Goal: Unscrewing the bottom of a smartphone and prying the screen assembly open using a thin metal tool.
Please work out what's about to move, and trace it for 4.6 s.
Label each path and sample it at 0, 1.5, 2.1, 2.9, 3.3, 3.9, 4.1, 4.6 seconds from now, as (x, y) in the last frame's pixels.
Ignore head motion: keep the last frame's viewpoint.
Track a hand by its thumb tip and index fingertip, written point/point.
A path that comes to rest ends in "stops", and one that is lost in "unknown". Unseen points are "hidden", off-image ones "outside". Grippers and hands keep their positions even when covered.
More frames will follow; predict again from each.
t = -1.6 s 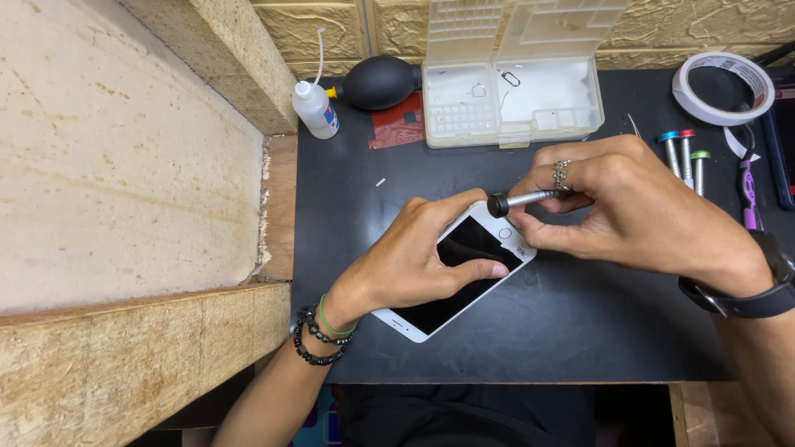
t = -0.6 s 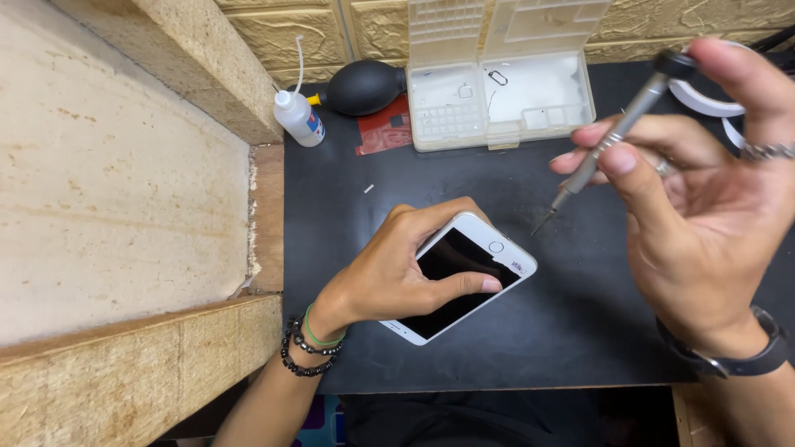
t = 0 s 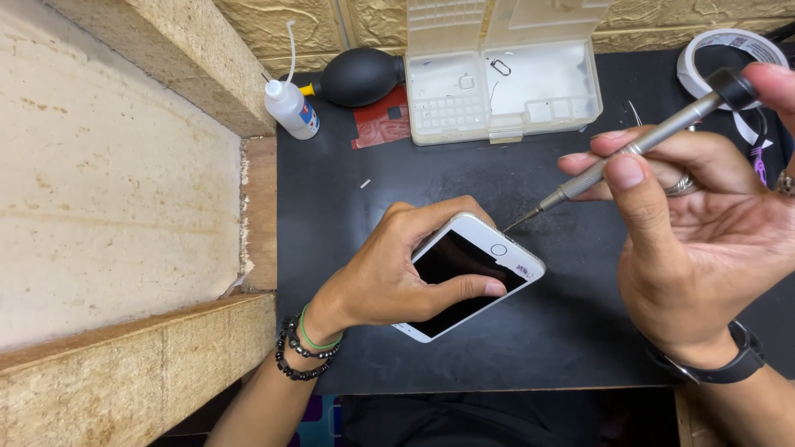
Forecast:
right hand: (622, 149)/(749, 81) (610, 143)/(724, 73) (609, 144)/(731, 71) (614, 144)/(733, 72) (587, 166)/(740, 101) (580, 183)/(735, 77) (571, 191)/(739, 73) (564, 183)/(727, 76)

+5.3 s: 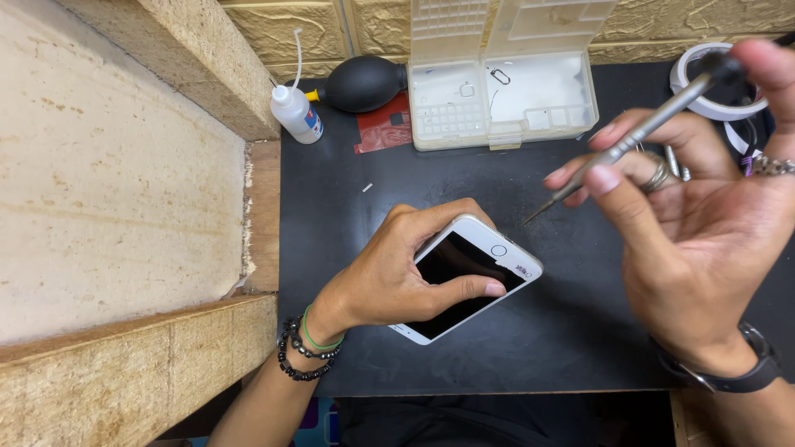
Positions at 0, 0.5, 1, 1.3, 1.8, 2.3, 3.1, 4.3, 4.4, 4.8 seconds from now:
white smartphone: (461, 278) (456, 277) (452, 278) (447, 279) (431, 278) (427, 277) (425, 270) (427, 258) stops
black-capped screwdriver: (620, 149) (569, 201) (550, 208) (539, 203) (466, 104) (442, 100) (487, 108) (614, 159) (604, 175) (604, 175)
left hand: (507, 289)/(492, 257) (504, 281)/(486, 251) (502, 280)/(489, 249) (499, 280)/(474, 251) (488, 262)/(446, 245) (483, 265)/(439, 246) (468, 246)/(437, 231) (452, 207)/(453, 190) (451, 207)/(451, 191) (453, 206)/(459, 202)
right hand: (594, 166)/(747, 52) (506, 215)/(514, 233) (513, 225)/(506, 219) (507, 223)/(503, 210) (444, 113)/(438, 108) (429, 109)/(421, 104) (492, 105)/(489, 111) (606, 160)/(615, 152) (630, 158)/(637, 149) (637, 190)/(666, 191)

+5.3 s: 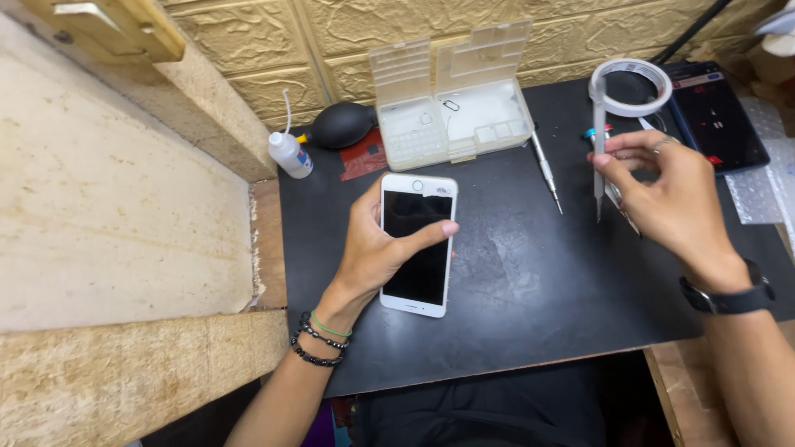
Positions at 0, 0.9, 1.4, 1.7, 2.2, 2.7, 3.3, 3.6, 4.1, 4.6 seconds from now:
white smartphone: (417, 245) (424, 247) (404, 228) (408, 227) (414, 226) (415, 225) (413, 225) (416, 227) (410, 240) (416, 239)
metal tweezers: (599, 147) (544, 189) (621, 124) (568, 152) (558, 168) stops
green-capped screwdriver: (622, 163) (622, 163) (622, 163) (622, 163) (622, 163) (653, 175) (671, 159) (654, 164) stops
red-capped screwdriver: (612, 152) (612, 152) (612, 152) (612, 152) (612, 152) (612, 152) (631, 160) (622, 164) stops
blue-capped screwdriver: (591, 134) (591, 134) (591, 134) (591, 134) (591, 134) (591, 134) (617, 160) (609, 165) stops
left hand: (456, 228)/(429, 200) (471, 262)/(453, 248) (454, 224)/(435, 222) (457, 225)/(441, 224) (460, 224)/(446, 223) (460, 222)/(447, 223) (459, 223)/(446, 222) (463, 226)/(449, 225) (465, 238)/(444, 229) (469, 243)/(449, 230)
right hand: (595, 160)/(602, 152) (526, 204)/(529, 185) (616, 160)/(614, 152) (575, 174)/(584, 159) (645, 232)/(660, 209) (662, 224)/(667, 196) (630, 207)/(641, 202) (628, 209)/(639, 211) (624, 210)/(635, 214) (617, 213)/(631, 216)

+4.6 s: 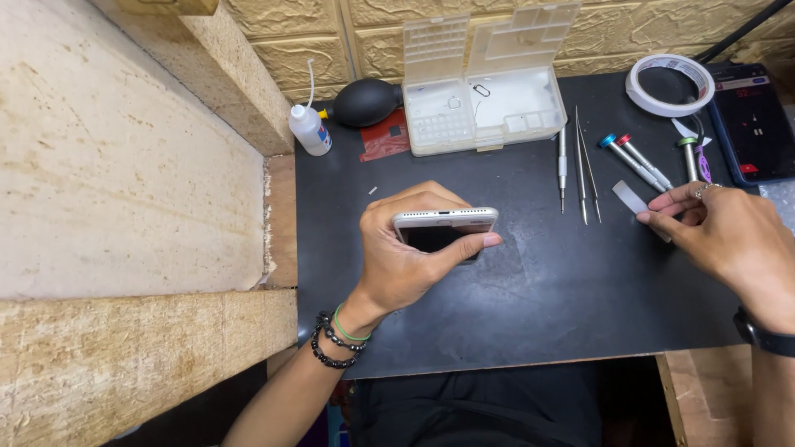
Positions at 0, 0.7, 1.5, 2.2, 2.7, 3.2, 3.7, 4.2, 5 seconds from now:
white smartphone: (445, 230) (445, 227) (454, 226) (459, 236) (453, 229) (455, 230) (459, 233) stops
thin flat metal pry tool: (638, 207) (646, 216) (569, 194) (569, 220) (558, 229) (551, 234) (550, 237) (544, 240) (543, 243)
red-capped screwdriver: (651, 169) (654, 167) (614, 167) stops
blue-capped screwdriver: (638, 169) (635, 176) (603, 169) stops
left hand: (501, 237)/(481, 223) (504, 231)/(480, 221) (503, 239)/(490, 219) (499, 254)/(517, 219) (447, 224)/(505, 219) (450, 224)/(508, 221) (457, 226)/(510, 225) stops
right hand: (642, 216)/(656, 220) (650, 221)/(654, 215) (593, 184)/(575, 178) (571, 220)/(587, 217) (564, 211)/(559, 212) (551, 220)/(556, 217) (556, 226)/(558, 219) (571, 232)/(549, 223) (580, 265)/(551, 234)

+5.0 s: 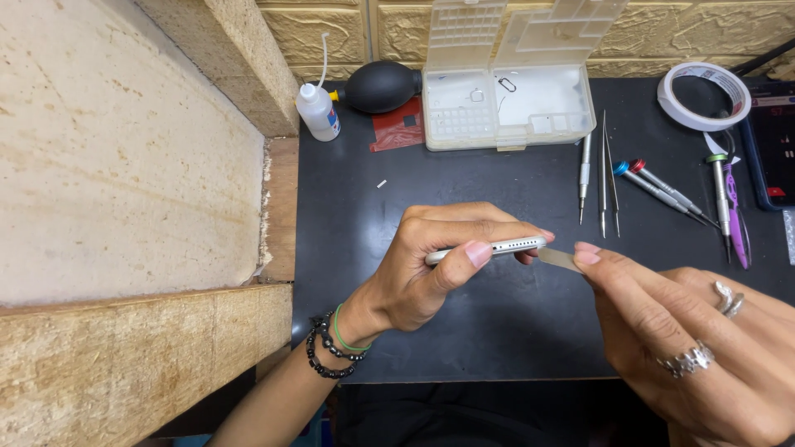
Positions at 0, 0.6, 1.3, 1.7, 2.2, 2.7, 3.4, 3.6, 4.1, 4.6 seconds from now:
white smartphone: (489, 250) (493, 254) (497, 253) (500, 252) (501, 253) (499, 258) (505, 253) (502, 255) (502, 246) (509, 246)
thin flat metal pry tool: (573, 263) (568, 275) (576, 269) (579, 266) (583, 264) (568, 266) (609, 265) (610, 268) stops
left hand: (487, 245)/(543, 241) (494, 250)/(544, 246) (496, 250)/(549, 239) (496, 246)/(550, 239) (497, 246)/(550, 243) (500, 250)/(549, 246) (499, 243)/(552, 239) (498, 244)/(551, 241) (516, 266)/(521, 248) (535, 282)/(529, 256)
right hand: (624, 298)/(591, 259) (613, 300)/(583, 263) (612, 282)/(589, 259) (613, 282)/(594, 259) (607, 252)/(591, 253) (583, 252)/(582, 247) (564, 242)/(572, 249) (567, 249)/(574, 245) (555, 244)/(572, 239) (556, 244)/(571, 241)

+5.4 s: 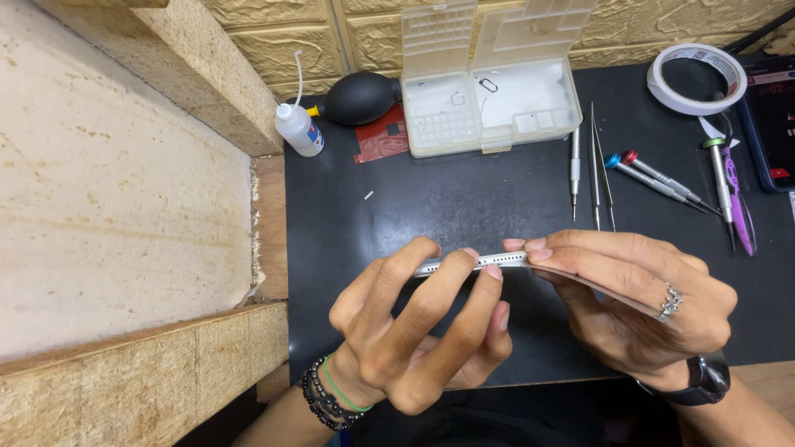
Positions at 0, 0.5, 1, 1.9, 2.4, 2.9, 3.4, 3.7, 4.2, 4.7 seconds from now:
thin flat metal pry tool: (584, 282) (591, 287) (591, 292) (593, 283) (605, 294) (605, 311) (616, 307) (620, 302) (616, 298) (622, 311)
left hand: (496, 314)/(497, 271) (510, 310)/(495, 273) (511, 321)/(494, 273) (534, 276)/(493, 260) (520, 267)/(495, 271) (522, 274)/(500, 274) (527, 266)/(492, 268) (522, 262)/(493, 266) (526, 268)/(493, 270) (519, 269)/(493, 273)
right hand: (530, 256)/(540, 255) (529, 261)/(541, 256) (537, 270)/(540, 260) (538, 260)/(548, 252) (553, 264)/(552, 261) (561, 296)/(549, 266) (573, 295)/(557, 266) (556, 262)/(554, 263) (552, 263)/(542, 261) (538, 282)/(547, 257)

